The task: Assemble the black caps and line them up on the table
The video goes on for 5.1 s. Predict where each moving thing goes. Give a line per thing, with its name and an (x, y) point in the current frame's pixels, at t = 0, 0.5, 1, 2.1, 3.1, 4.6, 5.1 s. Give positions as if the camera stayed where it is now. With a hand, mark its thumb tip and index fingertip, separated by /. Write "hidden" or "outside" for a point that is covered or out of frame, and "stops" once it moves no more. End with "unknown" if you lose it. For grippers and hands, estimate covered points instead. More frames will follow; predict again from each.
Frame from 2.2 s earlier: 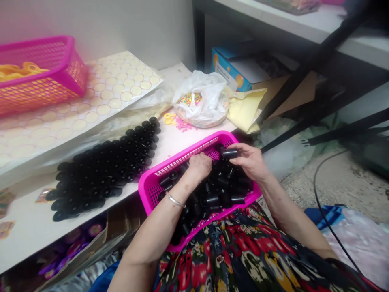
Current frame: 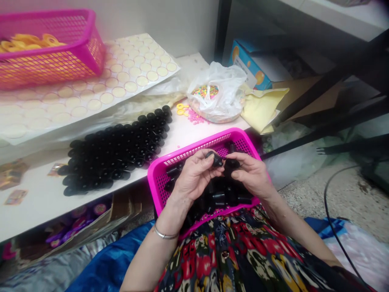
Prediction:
black plastic cap: (232, 165) (228, 169) (218, 181) hidden hidden hidden hidden
black plastic cap: (215, 160) (212, 160) (201, 179) hidden hidden hidden hidden
left hand: (217, 158)/(216, 155) (220, 164)/(215, 154) (211, 183)/(207, 165) unknown
right hand: (230, 175)/(227, 158) (220, 178)/(219, 162) (211, 187)/(206, 165) (233, 169)/(228, 164) (208, 162)/(202, 158) (234, 166)/(230, 159) (225, 170)/(222, 160)

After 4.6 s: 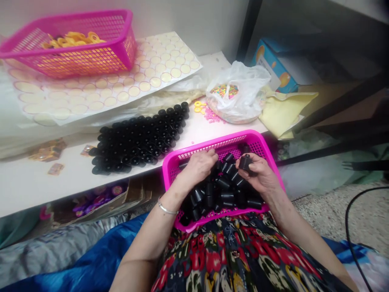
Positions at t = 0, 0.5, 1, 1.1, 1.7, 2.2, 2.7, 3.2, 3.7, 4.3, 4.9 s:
black plastic cap: (245, 163) (237, 163) (229, 166) (227, 164) (230, 162) (235, 156) (232, 156) (238, 158) stops
black plastic cap: hidden hidden (208, 153) (209, 155) (214, 157) (177, 135) (178, 140) (179, 144) stops
left hand: (208, 164)/(216, 164) (214, 161)/(219, 163) (212, 155)/(210, 147) (214, 156)/(211, 148) (226, 161)/(224, 147) (180, 141)/(183, 138) (193, 146)/(196, 145) (215, 173)/(222, 168) (228, 168)/(225, 153) (229, 167)/(225, 153) (228, 168)/(223, 157)
right hand: (248, 167)/(244, 160) (238, 170)/(236, 160) (225, 172)/(224, 162) (225, 171)/(223, 161) (221, 170)/(224, 151) (235, 155)/(231, 148) (226, 162)/(230, 151) (234, 163)/(234, 152) (233, 167)/(233, 153) (234, 166)/(236, 152) (235, 164)/(239, 151)

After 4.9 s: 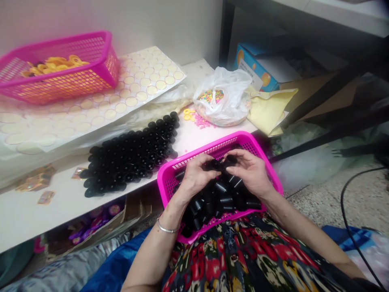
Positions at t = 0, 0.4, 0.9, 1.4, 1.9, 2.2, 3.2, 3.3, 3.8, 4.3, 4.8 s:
black plastic cap: (230, 161) (228, 162) (209, 165) (175, 141) (165, 154) (163, 154) hidden hidden hidden hidden hidden
black plastic cap: (213, 165) (215, 167) (202, 169) hidden hidden hidden hidden hidden hidden hidden hidden
black plastic cap: hidden hidden hidden hidden hidden hidden hidden hidden hidden (228, 151) (262, 167)
left hand: (222, 173)/(216, 162) (228, 176)/(225, 165) (219, 174)/(209, 156) (178, 171)/(178, 170) (175, 174)/(176, 172) (169, 174)/(170, 168) (169, 156)/(171, 151) (170, 156)/(172, 152) (175, 160)/(176, 159) (197, 187)/(199, 182) (235, 190)/(230, 191)
right hand: (227, 169)/(229, 155) (227, 167)/(229, 154) (209, 167)/(204, 160) (177, 145)/(174, 144) (168, 158)/(169, 156) (165, 158)/(168, 156) (198, 168)/(202, 170) (194, 166)/(199, 168) (193, 172)/(196, 171) (225, 156)/(227, 150) (265, 165)/(266, 160)

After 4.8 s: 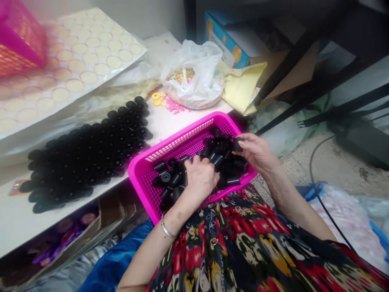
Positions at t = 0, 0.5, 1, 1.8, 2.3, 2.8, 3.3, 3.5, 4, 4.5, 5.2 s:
black plastic cap: (238, 145) (248, 145) (269, 146) (248, 155) (234, 158) (242, 147) (248, 151) (248, 151) (249, 150) (230, 146) (220, 151)
black plastic cap: hidden hidden hidden hidden hidden hidden hidden hidden hidden (210, 153) (201, 156)
left hand: (216, 172)/(211, 175) (197, 163)/(196, 155) (216, 172)/(218, 168) (213, 172)/(214, 170) (222, 170)/(219, 156) (208, 165)/(213, 155) (216, 170)/(221, 168) (218, 173)/(224, 169) (220, 171)/(223, 166) (219, 162)/(215, 149) (209, 164)/(205, 154)
right hand: (239, 143)/(241, 138) (244, 150)/(245, 141) (265, 146)/(266, 141) (242, 164)/(242, 150) (229, 165)/(224, 154) (236, 156)/(235, 142) (241, 157)/(241, 146) (242, 157)/(242, 146) (242, 158)/(243, 145) (226, 152)/(225, 140) (219, 157)/(215, 145)

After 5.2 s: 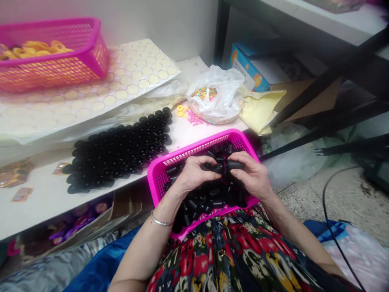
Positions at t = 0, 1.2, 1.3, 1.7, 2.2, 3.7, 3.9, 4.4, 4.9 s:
black plastic cap: (235, 166) (231, 167) (231, 167) (228, 168) (209, 157) (174, 114) stops
black plastic cap: (215, 168) (213, 169) (213, 169) (211, 163) (188, 153) (169, 126) (170, 127) (173, 149) (183, 158)
left hand: (222, 177)/(219, 167) (218, 176)/(214, 166) (218, 177)/(214, 166) (221, 170)/(216, 163) (201, 152)/(198, 151) (176, 132)/(173, 124) (178, 132)/(171, 124) (183, 153)/(173, 143) (197, 164)/(188, 152)
right hand: (231, 172)/(230, 160) (229, 172)/(225, 162) (229, 172)/(225, 161) (224, 174)/(221, 162) (207, 160)/(203, 153) (182, 116)/(181, 115) (208, 146)/(208, 148) (223, 170)/(220, 172) (223, 175)/(227, 176)

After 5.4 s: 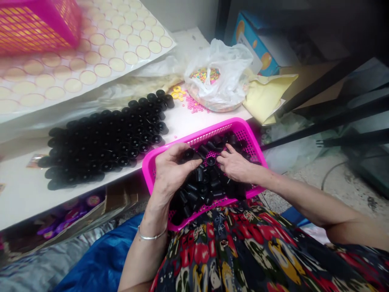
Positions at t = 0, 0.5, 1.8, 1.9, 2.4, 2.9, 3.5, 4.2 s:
black plastic cap: (188, 154) (199, 159) (190, 155) (189, 153) hidden hidden hidden hidden
black plastic cap: hidden (222, 162) (199, 155) (197, 152) (168, 105) (170, 109) stops
left hand: (202, 161)/(192, 149) (209, 166)/(205, 151) (207, 161)/(201, 151) (202, 157)/(198, 147) (177, 162)/(175, 158) (178, 168)/(183, 163) (169, 170)/(171, 164) (177, 182)/(178, 166)
right hand: (223, 168)/(225, 170) (221, 169)/(218, 163) (206, 159)/(196, 158) (199, 158)/(192, 157) (173, 114)/(168, 114) (209, 155)/(206, 156) (215, 165)/(212, 165) (216, 167)/(209, 159)

